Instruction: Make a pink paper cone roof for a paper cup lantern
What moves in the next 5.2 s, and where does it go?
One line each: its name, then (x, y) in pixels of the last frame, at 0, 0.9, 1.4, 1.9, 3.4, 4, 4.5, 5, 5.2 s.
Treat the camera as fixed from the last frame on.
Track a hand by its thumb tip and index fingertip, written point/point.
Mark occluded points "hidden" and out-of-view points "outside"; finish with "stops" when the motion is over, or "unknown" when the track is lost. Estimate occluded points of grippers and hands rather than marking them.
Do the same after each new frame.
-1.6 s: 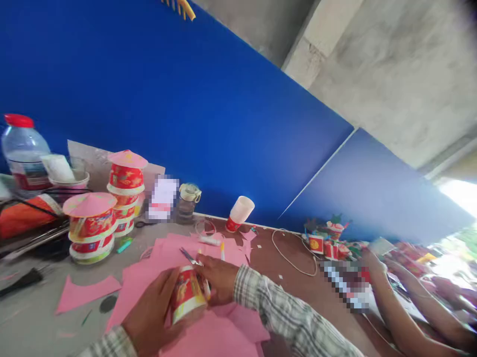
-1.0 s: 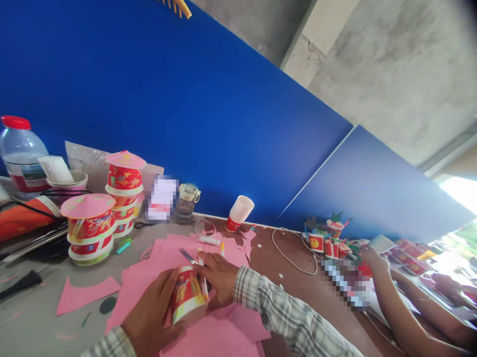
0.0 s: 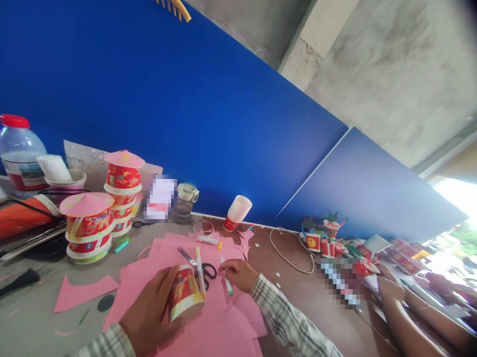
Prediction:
white marker with green end: (227, 277) (213, 291) (213, 290) (216, 284) (216, 285) (217, 284) (219, 282) stops
left hand: (181, 323)/(177, 265) (182, 325)/(177, 267) (184, 331)/(178, 267) stops
right hand: (221, 271)/(217, 271) (223, 287)/(208, 292) (218, 283)/(206, 294) (212, 282)/(210, 291) (209, 283)/(208, 295) (210, 282)/(210, 290) (213, 278)/(212, 285) stops

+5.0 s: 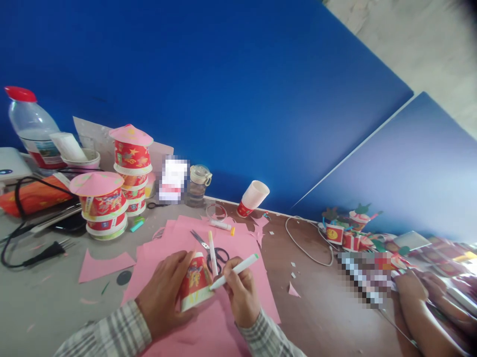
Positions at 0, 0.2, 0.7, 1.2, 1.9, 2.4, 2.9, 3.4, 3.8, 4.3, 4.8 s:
white marker with green end: (234, 272) (235, 272) (236, 271) (237, 270) (235, 275) (232, 278) (235, 276) (234, 275) (229, 281) (238, 276) (241, 283)
right hand: (226, 267)/(226, 274) (227, 268)/(228, 274) (228, 268)/(229, 273) (230, 267)/(230, 274) (226, 272)/(225, 279) (222, 275)/(221, 283) (225, 272)/(223, 280) (226, 271)/(222, 279) (221, 277)/(219, 286) (231, 270)/(227, 278) (230, 274)/(225, 264)

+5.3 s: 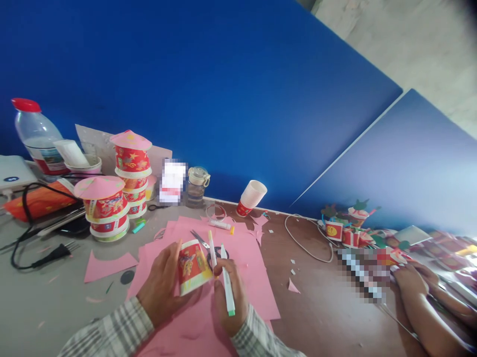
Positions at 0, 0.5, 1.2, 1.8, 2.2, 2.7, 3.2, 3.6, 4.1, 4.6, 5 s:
white marker with green end: (227, 282) (223, 283) (219, 285) (221, 290) (219, 286) (219, 291) (218, 292) (217, 297) (216, 296) (226, 278) (233, 265)
left hand: (200, 287)/(182, 242) (200, 297)/(186, 247) (201, 296)/(186, 245) (200, 307)/(185, 248) (203, 297)/(183, 244) (203, 291)/(187, 244) (203, 293)/(185, 244) (201, 295)/(183, 241) (201, 294)/(184, 241) (203, 296)/(187, 243) (201, 296)/(193, 246)
right hand: (220, 280)/(216, 266) (215, 279)/(212, 263) (211, 284)/(208, 267) (215, 285)/(210, 271) (213, 284)/(211, 266) (211, 290)/(210, 272) (211, 286)/(206, 275) stops

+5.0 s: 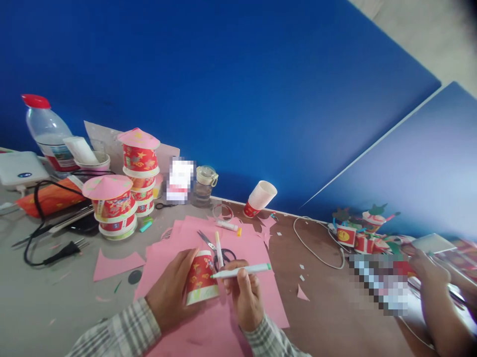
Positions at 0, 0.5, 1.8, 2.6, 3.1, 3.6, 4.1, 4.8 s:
right hand: (242, 270)/(228, 271) (236, 265)/(221, 272) (235, 262)/(223, 261) (235, 264)/(222, 270) (236, 266)/(223, 269) (233, 266)/(222, 265) (232, 268)/(220, 267) (234, 270)/(222, 272)

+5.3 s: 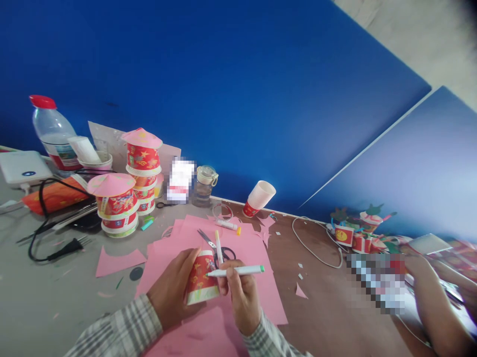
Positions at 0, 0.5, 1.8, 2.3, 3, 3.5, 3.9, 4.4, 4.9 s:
white marker with green end: (236, 271) (234, 273) (239, 273) (241, 274) (241, 275) (240, 275) (241, 278) (241, 283) (239, 287)
right hand: (231, 268)/(220, 270) (229, 270)/(218, 271) (235, 268)/(223, 273) (236, 272)/(225, 272) (234, 274)/(224, 274) (235, 272)/(224, 273) (233, 273)/(223, 274) (229, 278)/(221, 277) (228, 284)/(220, 281)

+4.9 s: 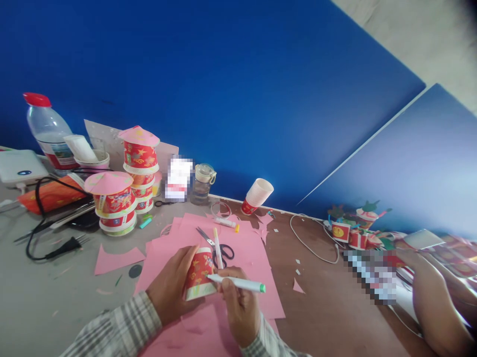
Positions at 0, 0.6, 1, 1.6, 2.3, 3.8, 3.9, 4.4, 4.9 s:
white marker with green end: (237, 283) (239, 280) (250, 275) (250, 262) (233, 256) (246, 246) (246, 246) (241, 239) (237, 235)
right hand: (226, 279)/(218, 277) (228, 275)/(220, 277) (238, 271)/(229, 264) (240, 259)/(241, 242) (227, 258)/(226, 244) (241, 243)/(239, 235) (242, 242)/(239, 234) (233, 239)/(235, 226) (230, 241)/(237, 223)

